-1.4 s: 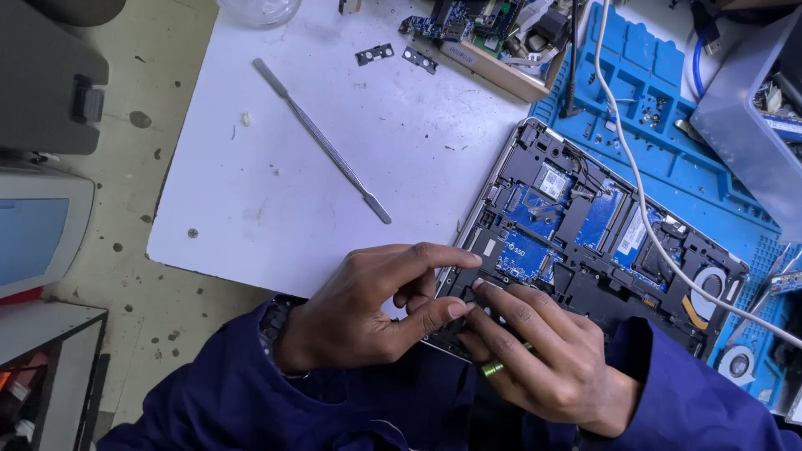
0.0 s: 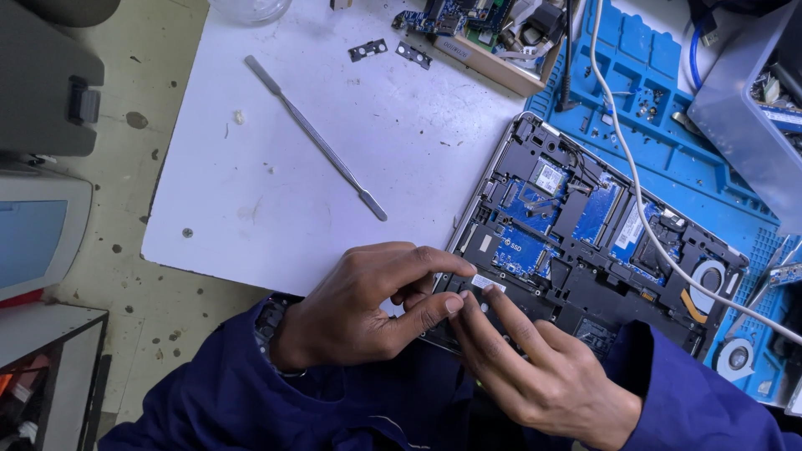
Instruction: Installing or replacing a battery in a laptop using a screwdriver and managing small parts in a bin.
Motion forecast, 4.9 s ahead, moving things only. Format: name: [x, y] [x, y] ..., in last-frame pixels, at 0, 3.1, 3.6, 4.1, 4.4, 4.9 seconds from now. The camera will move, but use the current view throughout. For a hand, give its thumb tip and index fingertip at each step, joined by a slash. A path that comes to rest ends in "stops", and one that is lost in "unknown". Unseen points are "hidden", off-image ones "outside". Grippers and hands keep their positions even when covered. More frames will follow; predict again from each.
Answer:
green precision screwdriver: hidden outside outside outside [673, 436] [683, 444]
black laptop with bottom cover removed: [584, 256] outside [722, 327] [631, 294] [646, 298] [625, 295]
right hand: [462, 341]/[454, 317] [765, 450]/[746, 446] outside/[758, 438] [735, 445]/[726, 417] [693, 427]/[683, 411] [667, 415]/[662, 393]

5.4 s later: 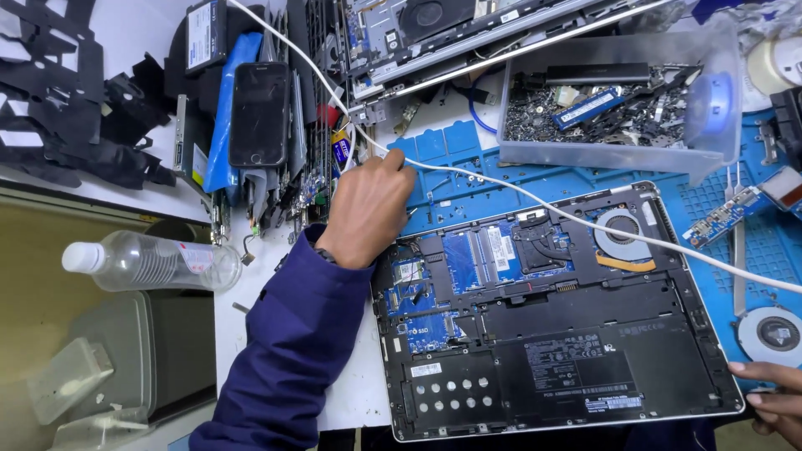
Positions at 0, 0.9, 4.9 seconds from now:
left hand: [378, 189]/[392, 199] [370, 182]/[389, 188] [368, 430]/[364, 440]
right hand: [750, 394]/[730, 363] [752, 402]/[738, 381] unknown

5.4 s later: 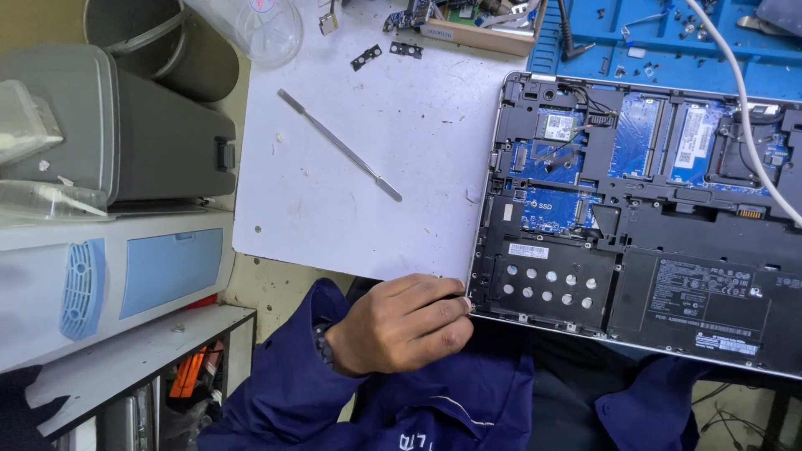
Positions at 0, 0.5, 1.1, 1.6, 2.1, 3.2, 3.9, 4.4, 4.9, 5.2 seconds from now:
green precision screwdriver: hidden [741, 445] [481, 361] [463, 337] [454, 332] [443, 332] [456, 333] [466, 332] [467, 335] [458, 334]
left hand: [471, 310]/[461, 325] [453, 324]/[467, 326] [446, 315]/[461, 311] [450, 312]/[453, 306] [447, 306]/[447, 311] [446, 307]/[440, 314] [440, 306]/[426, 320] stops

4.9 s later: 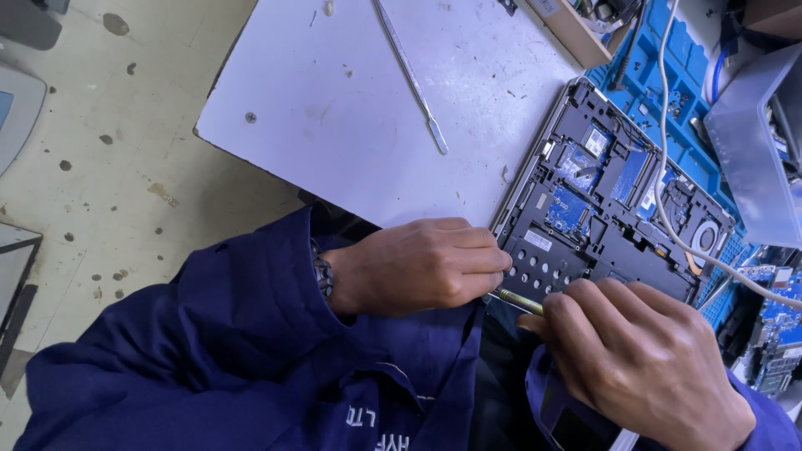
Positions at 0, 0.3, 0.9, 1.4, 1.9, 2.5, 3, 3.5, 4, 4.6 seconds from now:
green precision screwdriver: [526, 304] [518, 302] [522, 308] [522, 305] [523, 308] [538, 312] [668, 357] [701, 378] [662, 349] [657, 344]
left hand: [497, 272]/[475, 283] [501, 273]/[476, 279] [501, 270]/[474, 277] [481, 302]/[475, 280] [493, 285]/[485, 282] [504, 284]/[499, 280] [612, 277]/[608, 265] [658, 18]/[655, 47] [640, 13]/[640, 40] [632, 29]/[642, 52]
right hand: [522, 322]/[571, 332] [539, 325]/[539, 311] [510, 326]/[564, 345] [510, 325]/[555, 325] [552, 343]/[533, 313] [568, 346]/[545, 321] [666, 383]/[676, 364] [706, 396]/[708, 382] [667, 367]/[667, 354] [662, 362]/[662, 352]

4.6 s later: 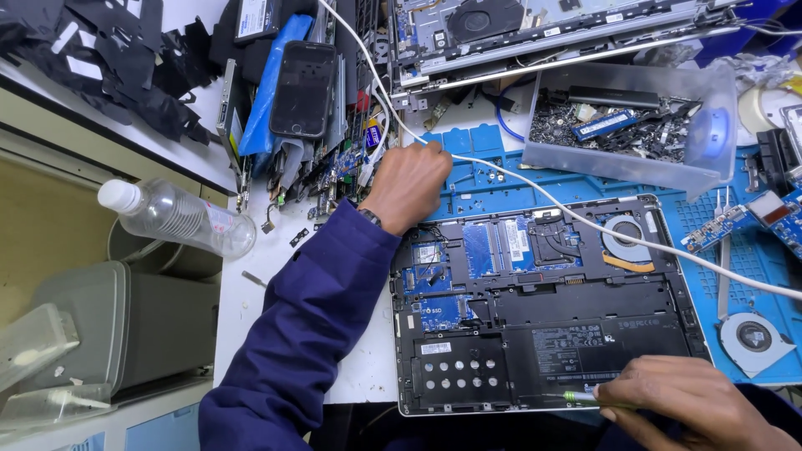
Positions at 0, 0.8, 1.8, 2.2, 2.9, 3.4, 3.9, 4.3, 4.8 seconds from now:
green precision screwdriver: [588, 397] [587, 399] [575, 427] outside outside outside outside [408, 437] [401, 412]
left hand: [417, 176]/[427, 186] [450, 163]/[449, 167] [392, 423]/[382, 433] [394, 407]/[396, 406] [399, 402]/[400, 396] [400, 405]/[397, 404] [374, 397]/[384, 396] [372, 397]/[378, 397] [374, 401]/[376, 408]
right hand: [604, 416]/[596, 404] [606, 416]/[595, 404] outside/[576, 427] outside/[538, 447] outside/[544, 444] outside/[547, 440] outside outside/[420, 444] [422, 437]/[406, 412]

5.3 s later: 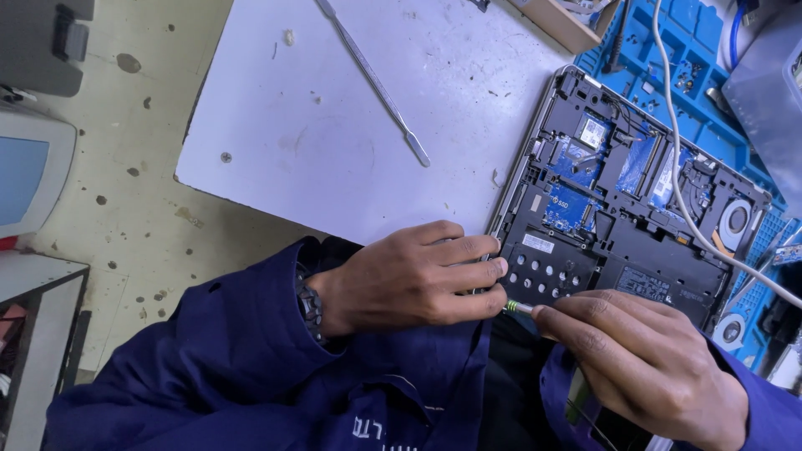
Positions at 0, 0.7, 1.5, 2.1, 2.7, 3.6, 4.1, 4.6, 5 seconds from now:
green precision screwdriver: [526, 309] [508, 310] [519, 319] [505, 316] [495, 317] [492, 321] [505, 316] stops
right hand: [568, 345]/[541, 313] [521, 345]/[517, 310] [524, 340]/[565, 337] [540, 347]/[524, 323] [520, 382]/[517, 331] [511, 357]/[505, 333] [535, 348]/[528, 324] [528, 368]/[518, 320] [529, 347]/[519, 332]

